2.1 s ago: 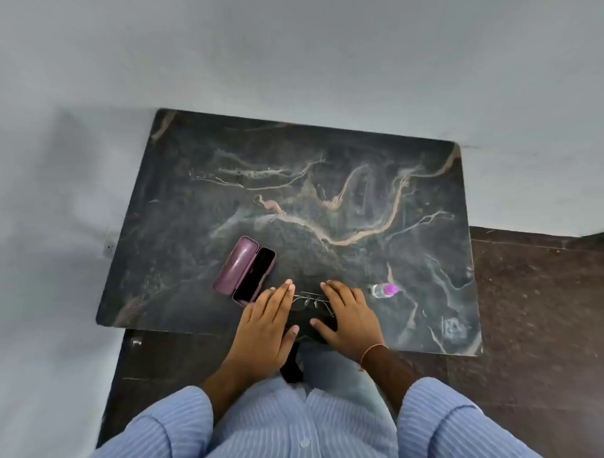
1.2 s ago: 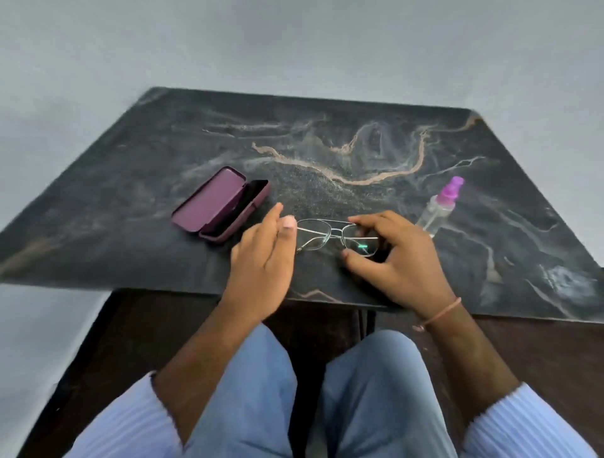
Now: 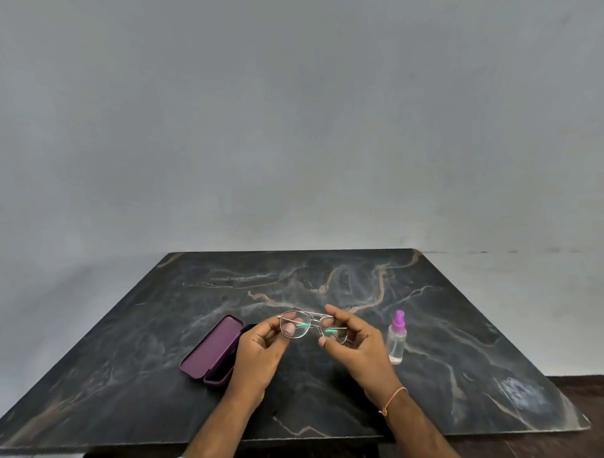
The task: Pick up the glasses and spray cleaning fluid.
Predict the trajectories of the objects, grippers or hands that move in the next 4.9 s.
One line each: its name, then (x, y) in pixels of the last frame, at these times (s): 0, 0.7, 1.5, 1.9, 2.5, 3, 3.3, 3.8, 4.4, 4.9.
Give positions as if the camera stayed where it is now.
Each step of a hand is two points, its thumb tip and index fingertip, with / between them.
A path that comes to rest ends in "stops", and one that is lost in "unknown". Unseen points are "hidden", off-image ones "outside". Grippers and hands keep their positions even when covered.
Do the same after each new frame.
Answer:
metal-framed glasses: (314, 325) (298, 318) (296, 320) (286, 318) (296, 325) (302, 312) (308, 308) (314, 322) (316, 332) (319, 324)
purple glasses case: (216, 351) (216, 351) (216, 351) (216, 351) (216, 351) (216, 351) (216, 351) (216, 351) (230, 328) (196, 338)
left hand: (292, 328)/(295, 317) (275, 316)/(281, 313) (271, 319)/(277, 314) (260, 319)/(264, 312) (269, 319)/(277, 315) (270, 310)/(278, 300) (268, 303)/(273, 298) (257, 321)/(265, 308) (238, 346)/(249, 321) (262, 328)/(257, 345)
right hand: (321, 343)/(327, 308) (307, 346)/(310, 316) (321, 324)/(321, 319) (325, 324)/(326, 314) (307, 341)/(320, 302) (314, 333)/(325, 298) (320, 332)/(332, 295) (328, 344)/(335, 304) (331, 352)/(336, 313) (333, 344)/(339, 306)

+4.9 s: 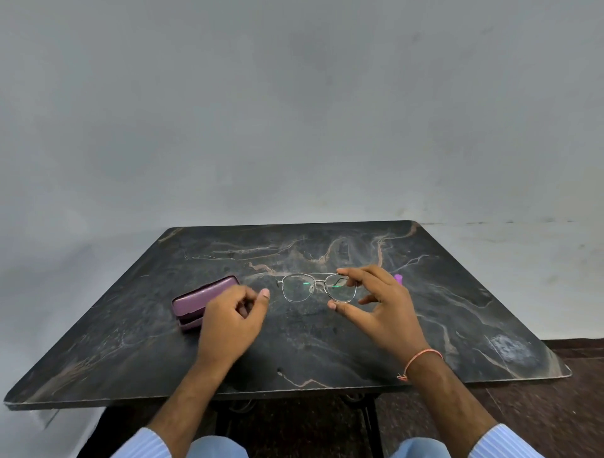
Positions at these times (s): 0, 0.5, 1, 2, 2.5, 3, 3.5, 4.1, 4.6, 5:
metal-framed glasses: (320, 286) (315, 285) (313, 292) (310, 275) (313, 278) (315, 278) (312, 278) (315, 278) (308, 276) (308, 284)
clear spray bottle with purple top: (398, 280) (398, 280) (398, 280) (346, 277) (329, 273) (325, 261) (288, 266) (363, 288) (381, 291) (381, 291)
left hand: (265, 292)/(261, 308) (325, 288)/(322, 261) (320, 292)/(324, 272) (317, 272)/(319, 259) (321, 276)/(323, 262) (322, 276)/(322, 262) (316, 286)/(320, 268) (320, 278)/(320, 262) (310, 272)/(309, 255) (309, 282)/(309, 270)
right hand: (333, 304)/(339, 269) (332, 302)/(336, 267) (325, 309)/(333, 264) (349, 301)/(358, 267) (336, 298)/(333, 270) (335, 290)/(335, 260) (301, 298)/(299, 266) (362, 302)/(371, 283) (351, 308)/(389, 265) (317, 310)/(332, 266)

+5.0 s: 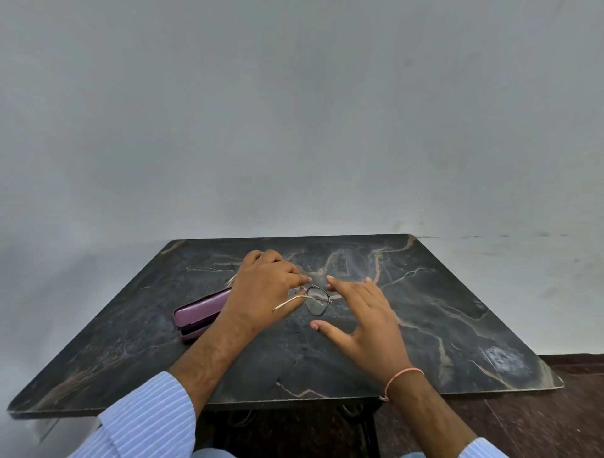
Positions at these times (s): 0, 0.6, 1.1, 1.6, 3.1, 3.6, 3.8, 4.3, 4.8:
metal-framed glasses: (306, 296) (308, 298) (311, 278) (301, 293) (287, 288) (290, 290) (290, 290) (289, 290) (283, 290)
clear spray bottle with purple top: (373, 301) (373, 301) hidden hidden (369, 317) (319, 303) (314, 302) (298, 295) (288, 295)
left hand: (307, 293)/(307, 282) (307, 310)/(310, 267) (308, 305)/(304, 285) (310, 292)/(310, 277) (291, 288)/(290, 272) (294, 289)/(294, 275) (294, 288)/(294, 275) (298, 288)/(298, 275) (297, 293)/(298, 283)
right hand: (314, 321)/(329, 278) (311, 318)/(320, 290) (319, 301)/(329, 271) (316, 312)/(319, 279) (372, 310)/(371, 283) (317, 316)/(310, 282) (311, 311)/(305, 285) (302, 307)/(290, 279) (293, 307)/(281, 278)

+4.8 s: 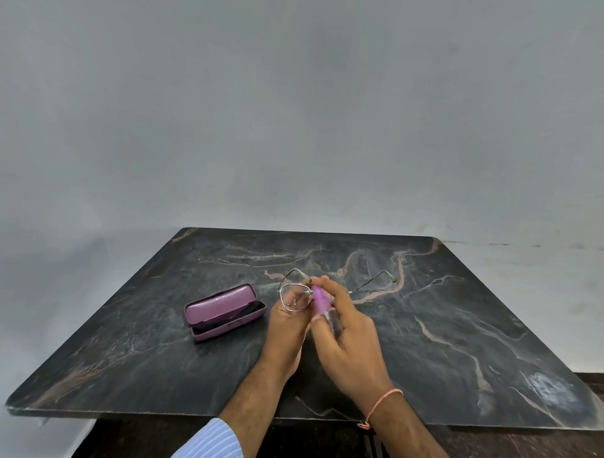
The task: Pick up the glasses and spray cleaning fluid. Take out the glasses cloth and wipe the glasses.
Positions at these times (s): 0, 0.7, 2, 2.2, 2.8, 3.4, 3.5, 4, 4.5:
metal-framed glasses: (306, 294) (314, 296) (321, 303) (328, 306) (328, 318) (325, 332) stops
clear spray bottle with purple top: (324, 308) (405, 330) hidden hidden (410, 326) stops
left hand: (321, 299)/(323, 287) (316, 295)/(316, 281) (324, 301)/(332, 285) (331, 302)/(338, 289) (283, 312)/(291, 308) (277, 337)/(289, 322) (276, 339)/(290, 323) (276, 347)/(291, 332) (277, 346)/(292, 331)
right hand: (321, 317)/(311, 284) (390, 331)/(406, 310) (359, 298)/(355, 291) (365, 296)/(362, 289) (358, 305)/(356, 301) (355, 331)/(351, 324) (355, 331)/(351, 328) (364, 341)/(351, 323) (372, 346)/(352, 325)

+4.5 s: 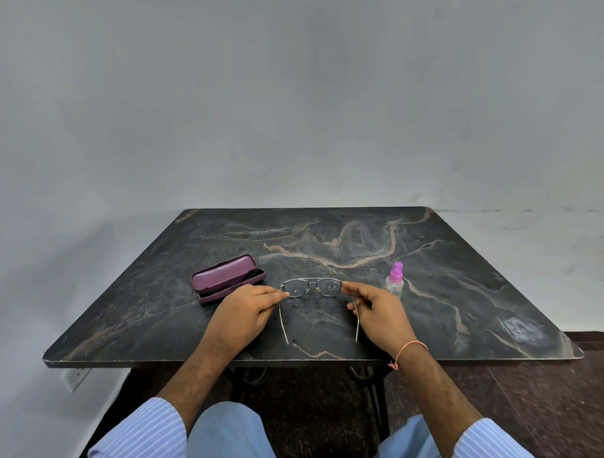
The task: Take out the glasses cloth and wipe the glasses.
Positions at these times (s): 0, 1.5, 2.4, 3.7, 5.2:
metal-framed glasses: (312, 288) (298, 284) stops
purple glasses case: (227, 279) (212, 278) (227, 274) stops
black cleaning cloth: (237, 280) (222, 294) (274, 267) (313, 301) (312, 299)
left hand: (275, 304)/(287, 290) (224, 298)/(202, 268) (268, 278)/(275, 279) (296, 285)/(315, 275) (298, 280)/(310, 279)
right hand: (361, 301)/(343, 283) (235, 284)/(242, 277) (282, 256)/(290, 272) (319, 291)/(316, 275) (339, 288)/(326, 270)

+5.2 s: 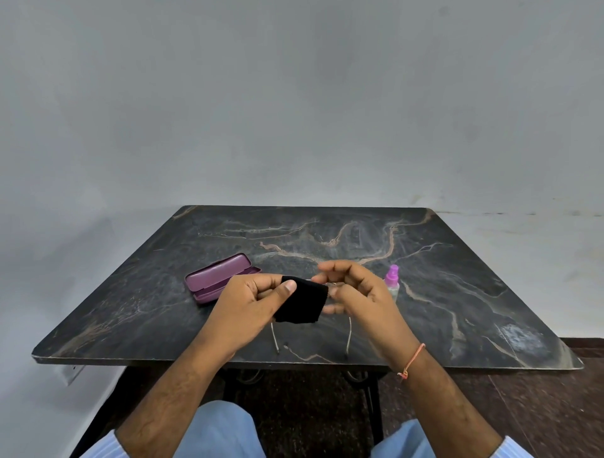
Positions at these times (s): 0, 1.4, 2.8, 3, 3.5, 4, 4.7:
metal-framed glasses: (347, 334) (300, 284) stops
black cleaning cloth: (303, 301) (349, 308) (322, 287) (322, 288) (316, 290) (319, 288) (326, 290)
left hand: (289, 282)/(301, 281) (279, 265)/(278, 262) (296, 299)/(286, 264) stops
right hand: (331, 291)/(318, 272) (354, 301)/(351, 299) (328, 283)/(320, 283) (329, 283)/(320, 283) (331, 280)/(315, 282) (329, 281)/(319, 279) (330, 280)/(324, 276)

